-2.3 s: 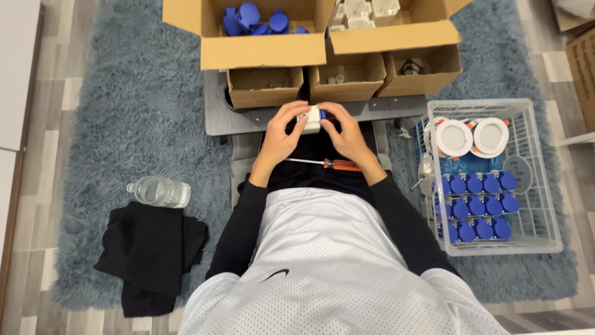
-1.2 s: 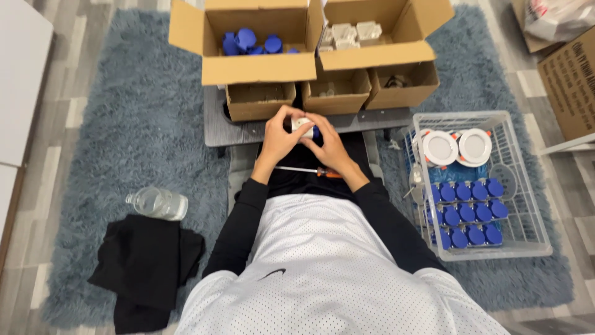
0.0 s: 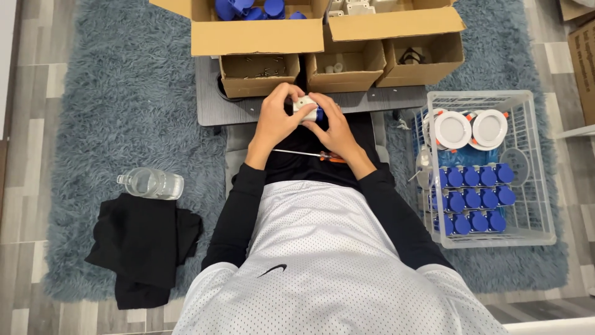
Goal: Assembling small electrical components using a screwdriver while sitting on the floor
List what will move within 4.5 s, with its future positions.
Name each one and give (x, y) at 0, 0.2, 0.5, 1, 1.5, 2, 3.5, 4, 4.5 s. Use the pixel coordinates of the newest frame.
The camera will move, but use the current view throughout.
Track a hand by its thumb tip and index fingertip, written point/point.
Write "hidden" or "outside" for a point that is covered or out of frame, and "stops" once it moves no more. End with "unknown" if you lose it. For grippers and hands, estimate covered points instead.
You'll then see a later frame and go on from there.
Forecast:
orange-handled screwdriver: (316, 155) (316, 155) (316, 155) (316, 155) (316, 155) (316, 155) (322, 159) (368, 135) (368, 133)
left hand: (312, 107)/(297, 102) (309, 108)/(305, 100) (305, 107)/(307, 97) (312, 104)/(304, 98) (312, 107)/(303, 98) (311, 107)/(313, 99) (315, 120)/(309, 108) (314, 122)/(316, 104) (315, 124)/(315, 106)
right hand: (303, 123)/(309, 95) (303, 122)/(310, 94) (303, 123)/(310, 95) (303, 122)/(310, 95) (303, 123)/(310, 95) (302, 123)/(310, 96) (339, 168)/(338, 158) (401, 136)/(395, 131) (399, 134)/(394, 129)

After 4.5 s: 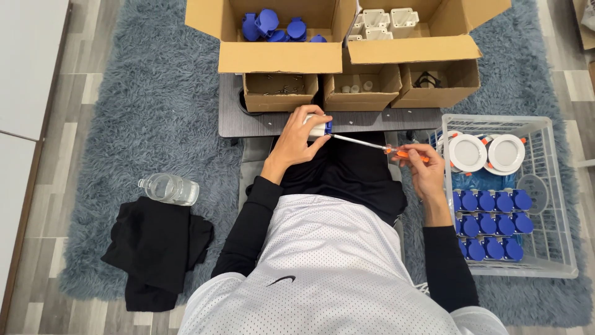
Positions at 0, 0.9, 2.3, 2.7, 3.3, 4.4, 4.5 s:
right hand: (413, 150)/(408, 145) (396, 157)/(400, 148) (404, 145)/(400, 141) (409, 141)/(396, 140) (406, 149)/(409, 138) (406, 150)/(411, 137) (407, 143)/(404, 136)

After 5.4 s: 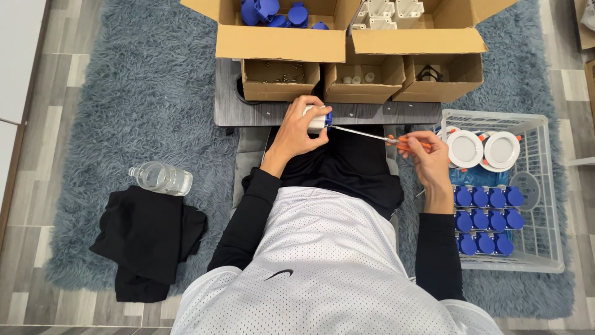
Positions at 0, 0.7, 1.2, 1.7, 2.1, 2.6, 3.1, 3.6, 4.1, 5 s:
orange-handled screwdriver: (382, 139) (382, 138) (383, 137) (386, 140) (393, 137) (397, 132) (399, 126) (388, 136) (384, 136) (383, 136)
left hand: (326, 130)/(330, 110) (327, 130)/(331, 110) (327, 129)/(331, 110) (330, 128)/(331, 109) (335, 119)/(340, 115) (297, 80)/(293, 82) (322, 130)/(325, 101) (320, 134)/(331, 116) (331, 129)/(327, 122) (329, 126)/(326, 123)
right hand: (411, 137)/(410, 133) (407, 143)/(413, 130) (409, 141)/(412, 133) (413, 139)/(408, 135) (420, 142)/(417, 134) (425, 143)/(424, 135) (436, 133)/(432, 127) (427, 137)/(422, 133) (420, 137)/(415, 132) (417, 137)/(412, 133)

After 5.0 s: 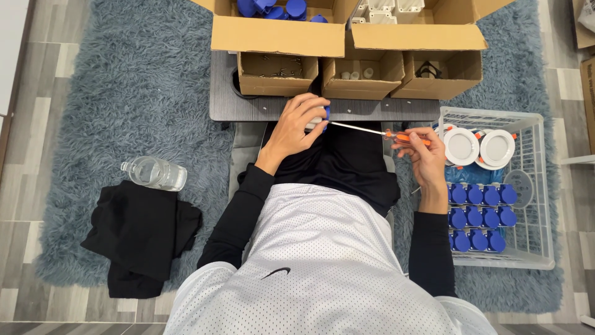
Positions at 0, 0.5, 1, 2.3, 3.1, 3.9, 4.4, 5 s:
right hand: (416, 134)/(411, 130) (409, 133)/(404, 131) (400, 143)/(404, 134) (410, 131)/(397, 134) (405, 134)/(400, 132) (415, 131)/(400, 136) (396, 145)/(405, 133) (400, 143)/(404, 131)

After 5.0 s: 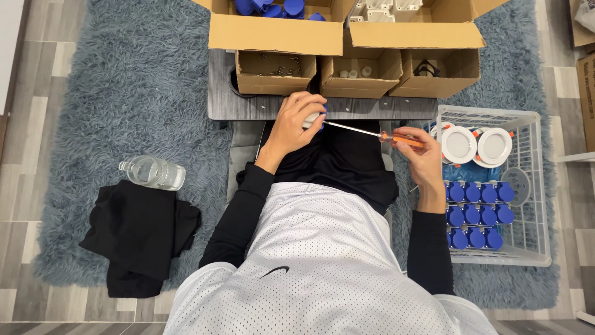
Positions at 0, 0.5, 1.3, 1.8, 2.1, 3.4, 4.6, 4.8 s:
left hand: (325, 116)/(325, 112) (325, 115)/(325, 111) (325, 115)/(325, 111) (323, 120)/(324, 112) (322, 122)/(325, 111) (327, 114)/(329, 112) (322, 125)/(323, 98) (322, 127)/(324, 107)
right hand: (397, 142)/(401, 130) (399, 141)/(407, 127) (414, 128)/(398, 130) (399, 140)/(402, 131) (405, 133)/(403, 128) (418, 138)/(417, 132) (420, 135)/(416, 128) (421, 134)/(416, 128)

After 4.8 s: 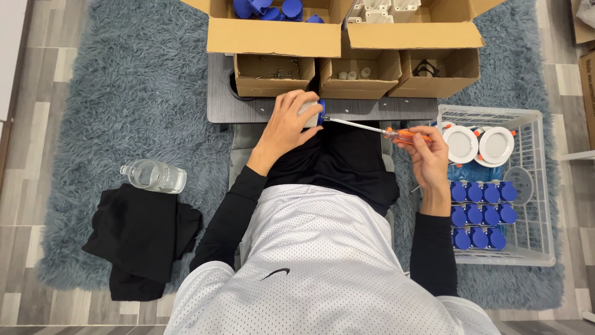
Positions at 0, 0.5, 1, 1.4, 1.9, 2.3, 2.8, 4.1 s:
left hand: (320, 128)/(322, 108) (323, 122)/(319, 119) (321, 122)/(321, 115) (321, 121)/(321, 116) (317, 124)/(320, 118) (314, 125)/(318, 118) (316, 125)/(318, 118) (288, 80)/(283, 80)
right hand: (420, 134)/(415, 128) (418, 133)/(412, 129) (408, 133)/(401, 131) (405, 136)/(395, 128) (404, 135)/(399, 125) (397, 139)/(400, 128) (403, 135)/(397, 131) (419, 136)/(412, 133)

